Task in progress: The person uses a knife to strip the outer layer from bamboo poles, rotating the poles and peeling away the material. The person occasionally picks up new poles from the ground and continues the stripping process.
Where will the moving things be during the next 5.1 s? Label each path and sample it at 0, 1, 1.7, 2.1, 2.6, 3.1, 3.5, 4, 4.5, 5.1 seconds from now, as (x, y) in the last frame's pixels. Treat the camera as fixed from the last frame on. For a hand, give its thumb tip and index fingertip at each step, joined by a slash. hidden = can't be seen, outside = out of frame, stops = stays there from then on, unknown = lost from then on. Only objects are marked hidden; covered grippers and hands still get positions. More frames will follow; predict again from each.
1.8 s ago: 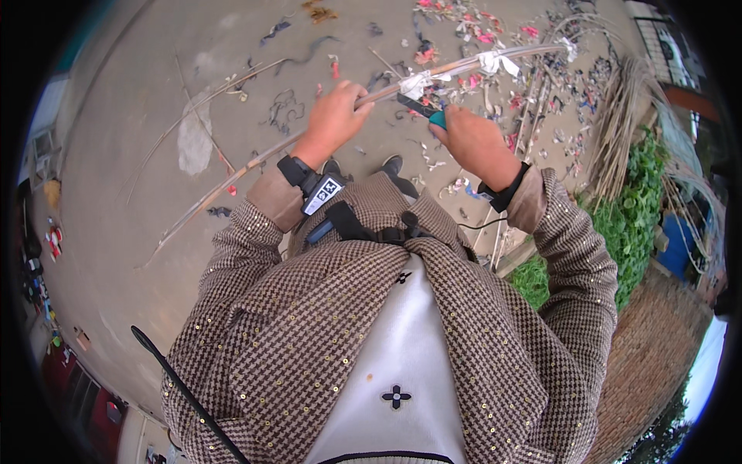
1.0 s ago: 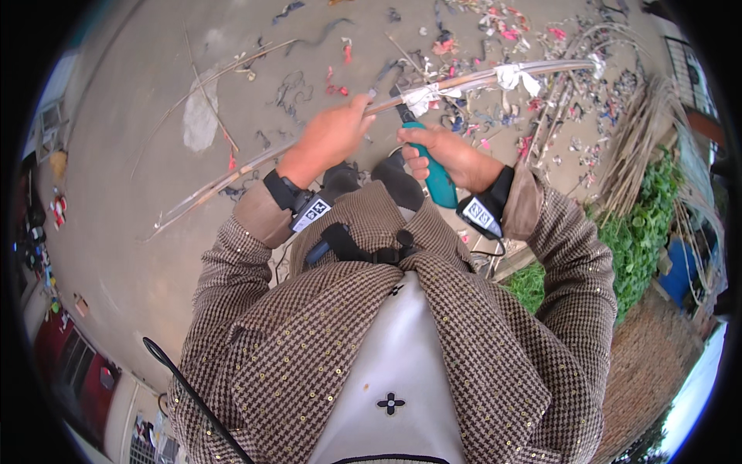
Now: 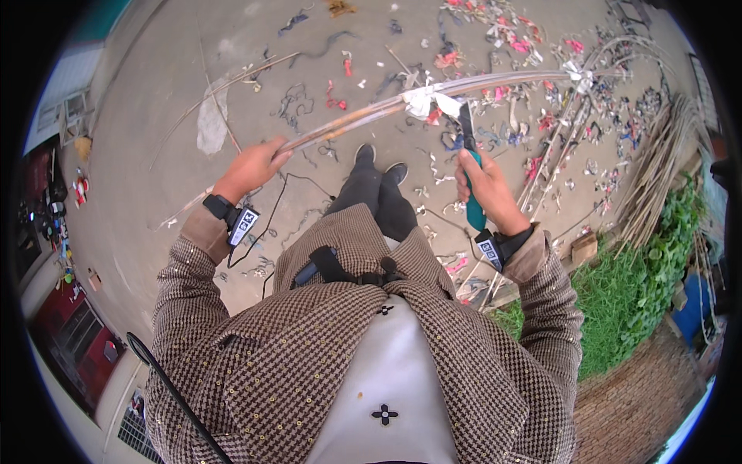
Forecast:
bundle of bamboo poles: (377, 111) (396, 119) (435, 94) (437, 99) (419, 129) (485, 120) (499, 142) (498, 159) (500, 165) (496, 152)
teal-handled knife: (472, 168) (438, 161) (589, 135) (534, 109) (508, 132) (512, 146) (567, 188) (564, 187) (565, 183) (589, 167)
white cloth strip: hidden hidden hidden hidden (415, 20) (384, 52) stops
left hand: (289, 156)/(286, 147) (386, 134)/(367, 132) (368, 118)/(346, 117) (363, 132)/(339, 125) (411, 23)/(412, 20) (480, 135)/(465, 128) (487, 154)/(471, 153) (488, 173)/(476, 169) (482, 182)/(469, 174) (449, 178)/(437, 167)
right hand: (462, 156)/(460, 166) (422, 130)/(419, 141) (575, 115)/(571, 125) (543, 80)/(533, 79) (508, 100)/(500, 99) (502, 130)/(496, 132) (563, 168)/(552, 173) (553, 166)/(547, 174) (551, 163)/(547, 170) (585, 153)/(583, 160)

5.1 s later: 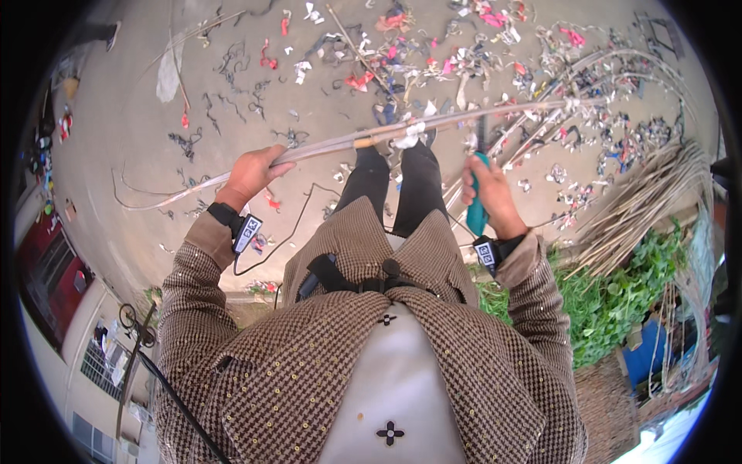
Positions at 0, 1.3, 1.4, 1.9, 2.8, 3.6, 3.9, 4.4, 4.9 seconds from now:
bundle of bamboo poles: (362, 138) (335, 121) (334, 113) (359, 102) (351, 117) (362, 117) (331, 82) (325, 135) (363, 128)
teal-handled knife: (479, 180) (444, 120) (434, 119) (420, 183) (411, 177) (510, 179) (516, 124) (481, 76) (448, 80)
left hand: (290, 165)/(282, 153) (176, 190)/(169, 164) (174, 186)/(165, 155) (333, 119)/(315, 116) (325, 143)/(305, 142) (326, 147)/(308, 145) (271, 136)/(256, 137) (254, 207)/(245, 197) (323, 181)/(313, 152)
right hand: (477, 160)/(473, 168) (454, 93)/(448, 98) (439, 92)/(434, 98) (413, 156)/(404, 167) (399, 148)/(390, 159) (500, 140)/(490, 151) (512, 97)/(506, 106) (485, 38)/(478, 41) (425, 37)/(410, 41)

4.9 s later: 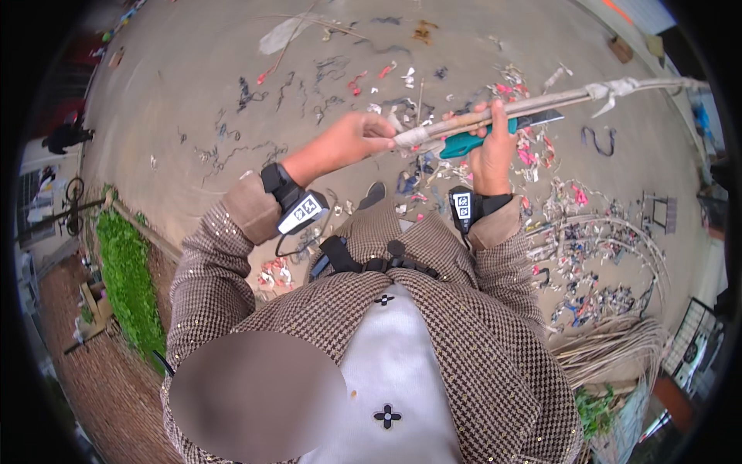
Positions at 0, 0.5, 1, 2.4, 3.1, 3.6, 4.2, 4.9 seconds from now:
bundle of bamboo poles: (435, 131) (392, 87) (412, 104) (428, 140) (446, 141) (450, 144) (453, 149) (502, 162)
teal-handled knife: (493, 133) (495, 91) (502, 112) (525, 146) (528, 150) (528, 153) (535, 160) (465, 220)
left hand: (390, 144)/(393, 128) (376, 126)/(362, 107) (399, 96)/(387, 104) (366, 104)/(355, 99) (433, 133)/(434, 133) (444, 143)/(458, 131) (447, 158)/(448, 148) (493, 169)/(482, 154)
right hand: (495, 105)/(486, 104) (477, 59)/(470, 59) (491, 86)/(481, 84) (529, 119)/(515, 123) (532, 121)/(519, 125) (530, 124)/(514, 127) (534, 136)/(519, 133) (472, 190)/(462, 205)

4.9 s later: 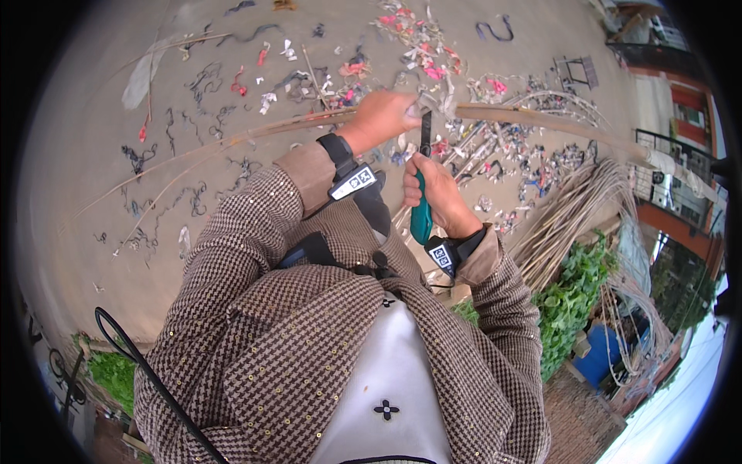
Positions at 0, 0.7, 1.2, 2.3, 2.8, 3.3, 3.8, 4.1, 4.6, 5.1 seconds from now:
bundle of bamboo poles: (429, 110) (443, 108) (439, 108) (460, 121) (459, 123) (422, 85) (443, 113) (459, 124) (452, 114) (453, 119)
teal-handled knife: (422, 186) (431, 185) (428, 182) (550, 145) (533, 137) (482, 153) (463, 183) (456, 159) (449, 144) (445, 147)
left hand: (424, 122)/(406, 110) (428, 122)/(410, 108) (425, 120)/(409, 107) (434, 138)/(432, 101) (428, 118)/(441, 106) (414, 77)/(409, 88) (437, 105)/(433, 114) (452, 118)/(445, 131) (450, 109)/(444, 121) (444, 107)/(439, 119)
right hand: (416, 155)/(413, 173) (426, 161)/(423, 178) (425, 157)/(421, 175) (560, 123)/(549, 107) (540, 112)/(526, 104) (484, 127)/(472, 139) (467, 163)/(460, 164) (452, 156)/(453, 161) (444, 145)/(449, 152) (442, 143)/(447, 149)

